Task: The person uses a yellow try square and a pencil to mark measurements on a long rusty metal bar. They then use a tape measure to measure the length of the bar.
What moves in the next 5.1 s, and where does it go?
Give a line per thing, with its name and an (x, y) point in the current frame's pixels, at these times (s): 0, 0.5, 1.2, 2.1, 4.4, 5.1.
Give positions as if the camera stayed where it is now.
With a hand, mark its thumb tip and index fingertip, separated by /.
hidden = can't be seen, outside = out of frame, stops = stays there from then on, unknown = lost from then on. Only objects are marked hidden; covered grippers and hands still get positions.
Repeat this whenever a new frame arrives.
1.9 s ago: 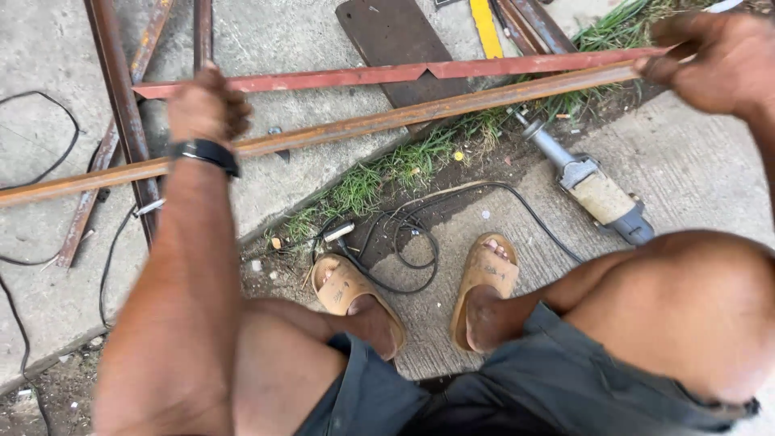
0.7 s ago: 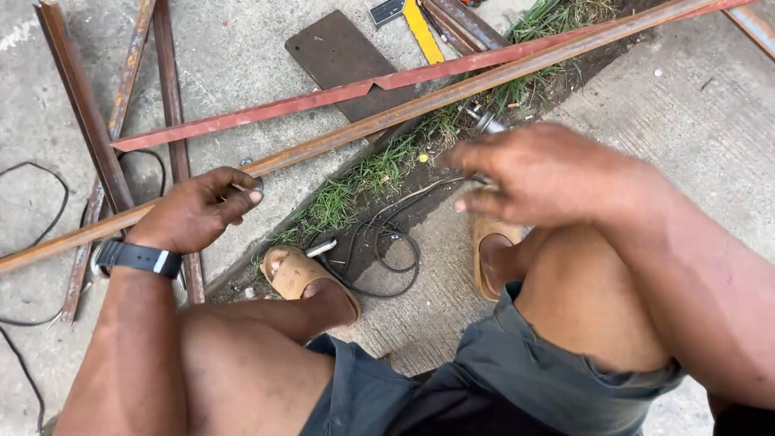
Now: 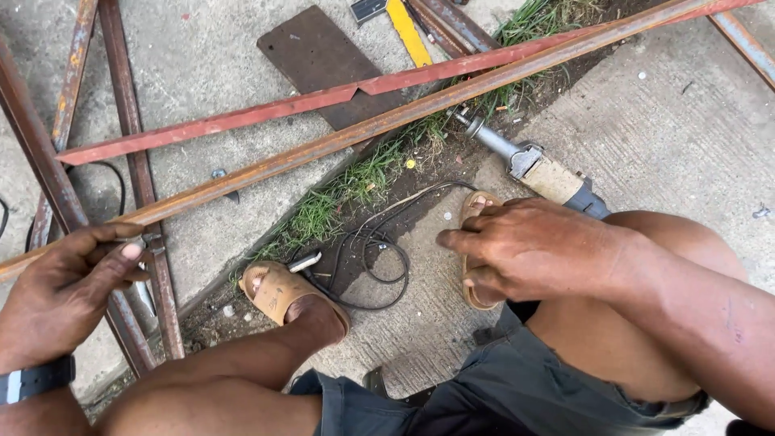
left hand: (135, 251)/(142, 233) (308, 322)/(248, 232) (418, 372)/(424, 327) (416, 373)/(421, 328) unknown
right hand: (473, 280)/(444, 243) (459, 284)/(430, 285) (426, 345)/(428, 335) (437, 321)/(424, 310) (439, 315)/(426, 298) (431, 316)/(426, 309)

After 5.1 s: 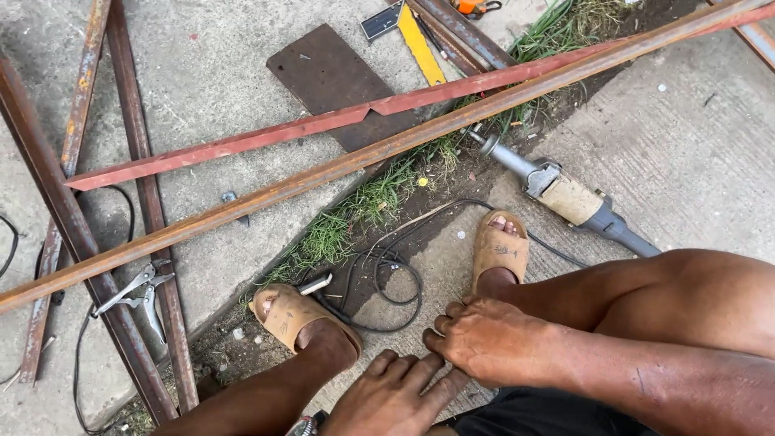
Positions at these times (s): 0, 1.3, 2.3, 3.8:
left hand: (454, 430)/(462, 373) (445, 426)/(451, 361) (445, 423)/(447, 356) outside/(453, 362)
right hand: (451, 353)/(445, 346) (458, 350)/(447, 340) (461, 346)/(449, 337) (474, 298)/(443, 277)

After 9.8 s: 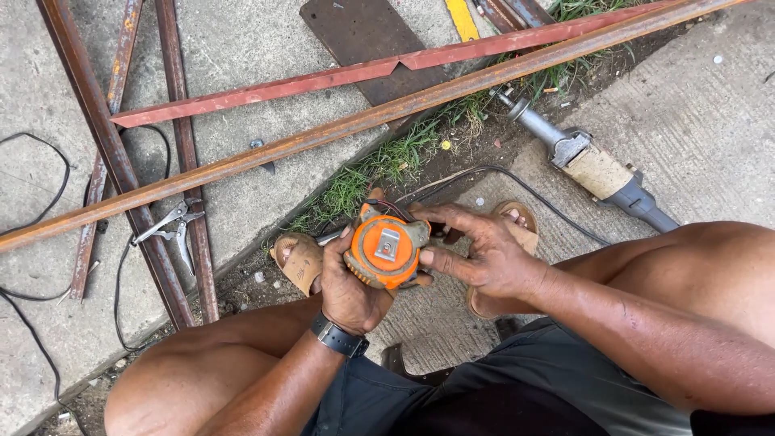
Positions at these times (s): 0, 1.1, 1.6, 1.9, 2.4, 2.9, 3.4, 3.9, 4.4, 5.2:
orange tape measure: (386, 248) (419, 259) (371, 267) (367, 293) (381, 278) (347, 272) (329, 226) (416, 170) (448, 151) (412, 153)
left hand: (342, 223)/(396, 206) (445, 282)/(422, 217) (391, 242)/(387, 230) (403, 261)/(395, 277) (413, 233)/(410, 252) (374, 233)/(370, 245) (363, 184)/(355, 199) (452, 132)/(434, 136) (484, 113)/(466, 131) (448, 115)/(432, 134)
right hand: (425, 255)/(414, 215) (424, 252)/(437, 238) (713, 23)/(714, 42) unknown

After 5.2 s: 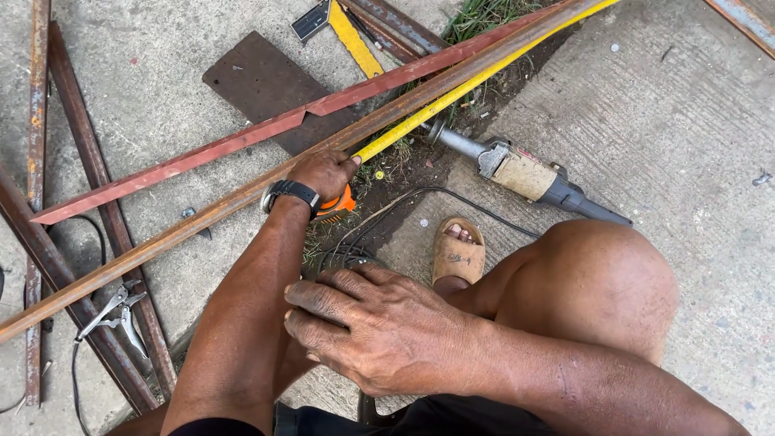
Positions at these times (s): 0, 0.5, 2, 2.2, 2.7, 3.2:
orange tape measure: (335, 200) (381, 184) (344, 193) (286, 207) (253, 212) (261, 214)
left hand: (360, 158)/(352, 177) (403, 141)/(392, 166) (360, 153)/(352, 170) (301, 166)/(298, 174) (256, 173)/(252, 188) (258, 174)/(253, 187)
right hand: (314, 347)/(294, 322) (321, 346)/(304, 315) (324, 346)/(302, 314) (326, 365)/(300, 335) (340, 345)/(321, 318) (339, 334)/(322, 304)

